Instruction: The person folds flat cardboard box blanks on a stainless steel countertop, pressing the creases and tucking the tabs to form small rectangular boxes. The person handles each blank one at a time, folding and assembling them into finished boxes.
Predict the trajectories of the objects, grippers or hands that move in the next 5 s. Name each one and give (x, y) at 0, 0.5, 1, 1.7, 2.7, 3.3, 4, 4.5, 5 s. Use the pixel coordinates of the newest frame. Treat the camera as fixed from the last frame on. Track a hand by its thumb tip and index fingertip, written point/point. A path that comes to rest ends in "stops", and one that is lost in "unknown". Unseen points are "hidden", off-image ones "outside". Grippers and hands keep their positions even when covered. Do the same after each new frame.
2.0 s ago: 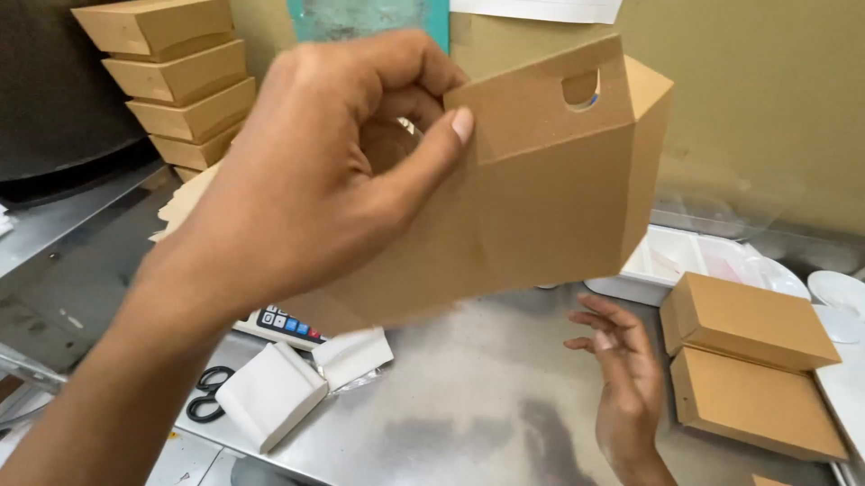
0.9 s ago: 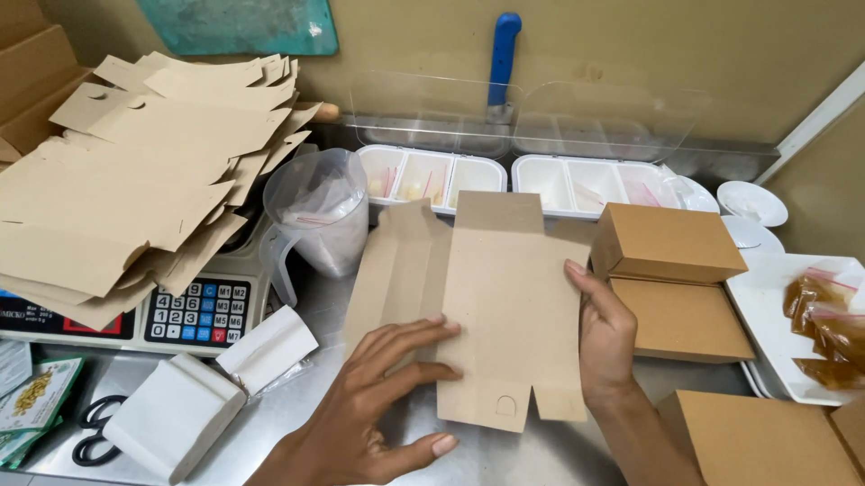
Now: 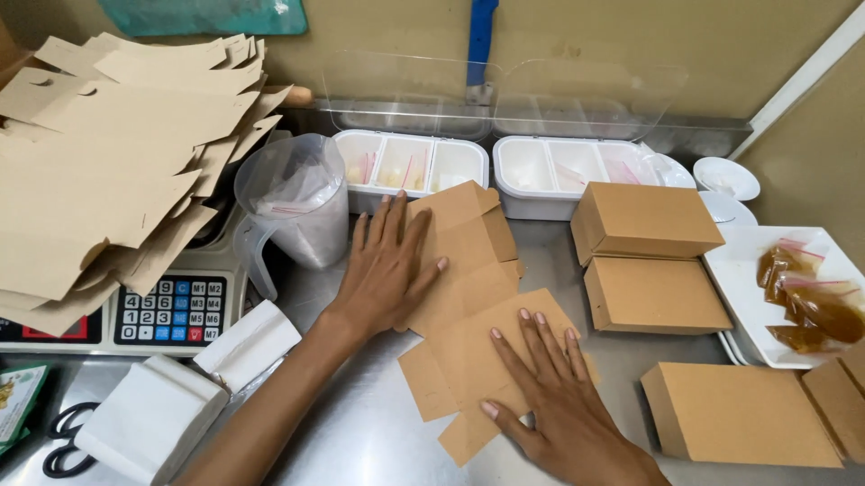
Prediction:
flat brown cardboard box blank: (473, 311) (459, 359) (435, 374) (439, 372) (410, 341) (403, 333) (408, 337) (409, 335) (414, 343)
left hand: (443, 261)/(427, 216) (377, 310)/(348, 256) (323, 376)/(333, 343) (297, 368)/(354, 350) (495, 423)/(514, 306) (477, 417)/(499, 284) (479, 419)/(502, 293) (480, 418)/(504, 296) (472, 444)/(516, 319)
right hand: (488, 404)/(493, 331) (537, 413)/(547, 354) (528, 382)/(571, 324) (571, 392)/(555, 376) (523, 372)/(504, 340) (504, 403)/(482, 268) (496, 369)/(482, 259) (502, 323)/(498, 242) (526, 302)/(515, 277)

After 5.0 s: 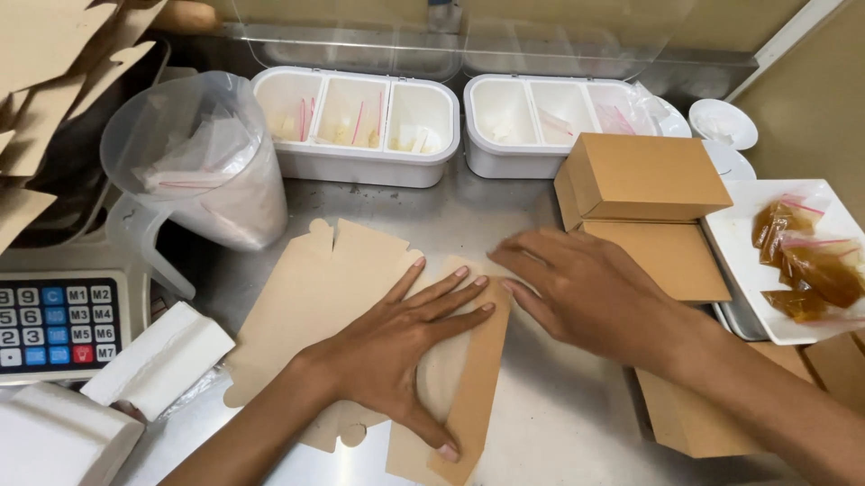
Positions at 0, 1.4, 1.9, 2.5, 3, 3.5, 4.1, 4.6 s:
left hand: (447, 464)/(495, 306) (451, 452)/(496, 304) (459, 438)/(498, 317) (467, 441)/(501, 328) (467, 455)/(495, 318) (464, 438)/(497, 320) stops
right hand: (507, 286)/(494, 256) (469, 422)/(509, 307) (503, 353)/(515, 301) (516, 336)/(517, 309) (522, 333)/(521, 314) (466, 455)/(526, 303) (468, 449)/(519, 303) (487, 406)/(525, 299)

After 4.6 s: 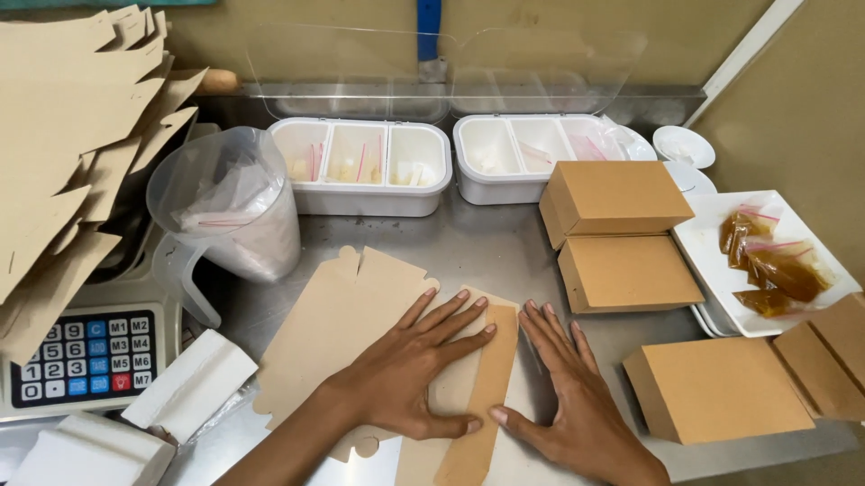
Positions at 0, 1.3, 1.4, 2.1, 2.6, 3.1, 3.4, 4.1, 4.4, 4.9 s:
left hand: (475, 431)/(497, 330) (472, 455)/(499, 337) (471, 455)/(499, 337) (470, 415)/(494, 332) (472, 410)/(494, 329) (472, 411)/(495, 327) (469, 412)/(492, 329) (466, 418)/(488, 333) (467, 415)/(489, 327) (469, 408)/(490, 328)
right hand: (493, 409)/(520, 309) (522, 339)/(521, 324) (513, 357)/(519, 321) (477, 461)/(516, 311) (485, 414)/(523, 303) (506, 363)/(528, 299) (512, 347)/(528, 294) (474, 446)/(498, 312) (471, 467)/(484, 317) (486, 390)/(498, 307)

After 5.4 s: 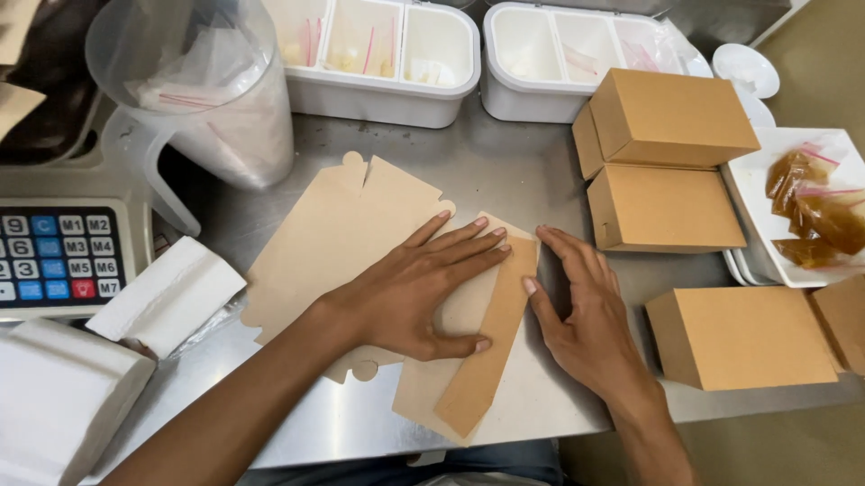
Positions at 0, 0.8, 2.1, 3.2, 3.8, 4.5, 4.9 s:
flat brown cardboard box blank: (392, 286) (424, 313) (433, 300) (414, 297) (406, 297) (405, 292) (402, 290)
left hand: (487, 349)/(509, 249) (400, 226)/(450, 149) (500, 323)/(517, 255) (507, 374)/(540, 279) (492, 366)/(532, 280) (492, 366)/(527, 280) (493, 365)/(523, 278)
right hand: (529, 281)/(536, 232) (563, 359)/(546, 356) (552, 328)/(591, 357) (516, 352)/(530, 289) (490, 411)/(531, 275) (508, 360)/(539, 254) (519, 335)/(546, 243)

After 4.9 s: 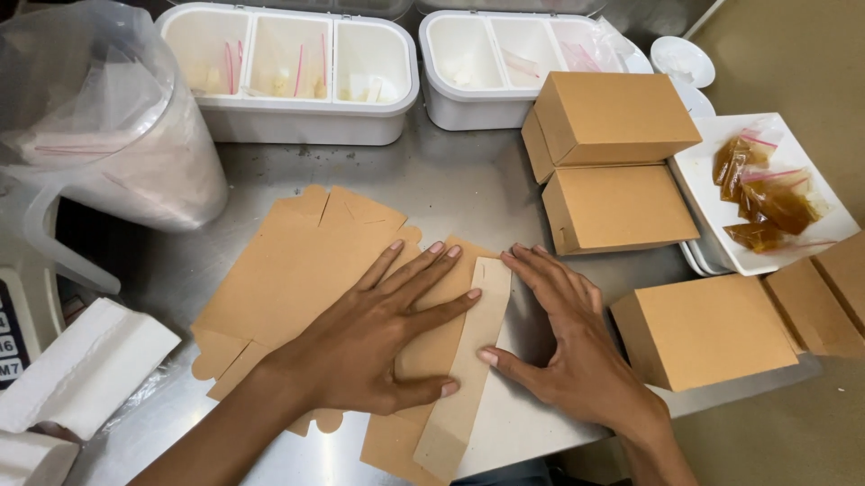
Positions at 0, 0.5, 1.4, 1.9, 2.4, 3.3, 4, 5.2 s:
left hand: (457, 392)/(480, 296) (457, 391)/(484, 296) (451, 416)/(479, 308) stops
right hand: (483, 355)/(501, 257) (507, 297)/(512, 249) (640, 414)/(637, 332) unknown

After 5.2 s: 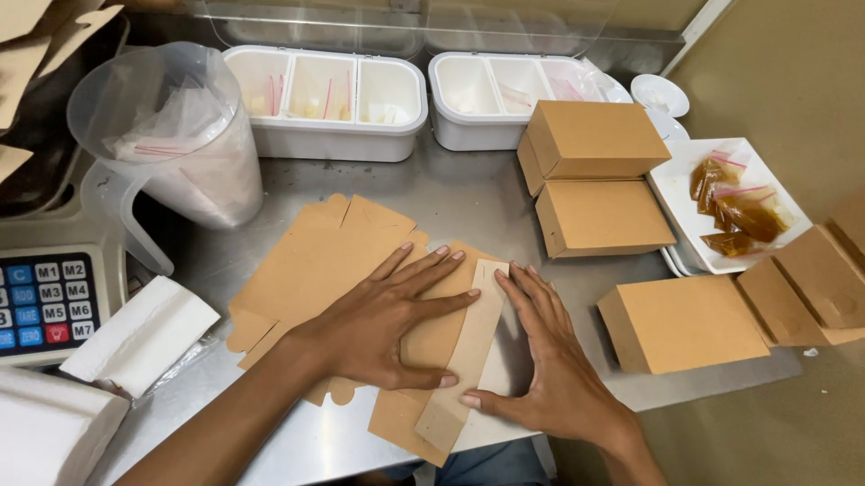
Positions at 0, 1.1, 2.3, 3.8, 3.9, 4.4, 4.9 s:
right hand: (464, 398)/(497, 272) (493, 320)/(509, 250) (460, 398)/(520, 269) (491, 312)/(516, 243) (494, 307)/(517, 242) (515, 284)/(518, 251) (474, 377)/(493, 284)

